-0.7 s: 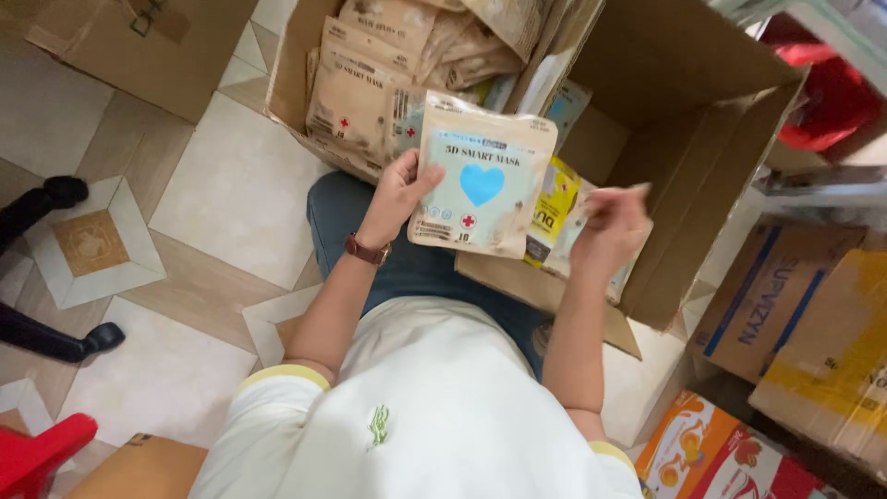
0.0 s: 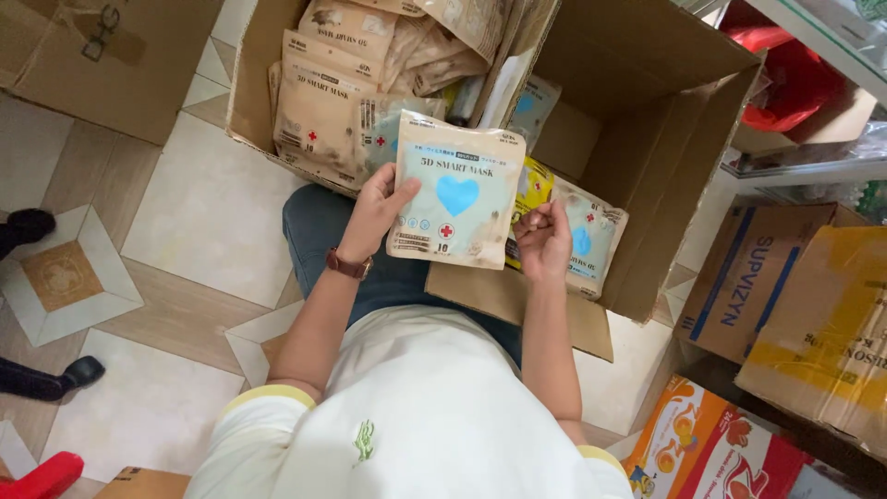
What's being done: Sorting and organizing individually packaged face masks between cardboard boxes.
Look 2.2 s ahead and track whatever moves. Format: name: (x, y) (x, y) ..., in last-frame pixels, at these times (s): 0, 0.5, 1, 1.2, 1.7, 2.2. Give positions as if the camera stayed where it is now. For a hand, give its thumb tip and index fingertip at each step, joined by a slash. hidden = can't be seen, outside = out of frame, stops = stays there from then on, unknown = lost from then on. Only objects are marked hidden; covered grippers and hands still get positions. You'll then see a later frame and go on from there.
beige face mask packet with blue heart: (456, 190) (460, 193) (467, 200) (468, 201) (474, 200) (476, 205)
left hand: (416, 181)/(418, 176) (420, 181)/(424, 178) (430, 183)/(431, 186) (430, 185)/(434, 187) (439, 198)/(441, 180) (443, 202)/(446, 183)
right hand: (559, 203)/(547, 213) (534, 210)/(523, 211) (514, 214)/(503, 204) (512, 217)/(503, 206) (519, 217)/(512, 206) (509, 223)/(504, 210)

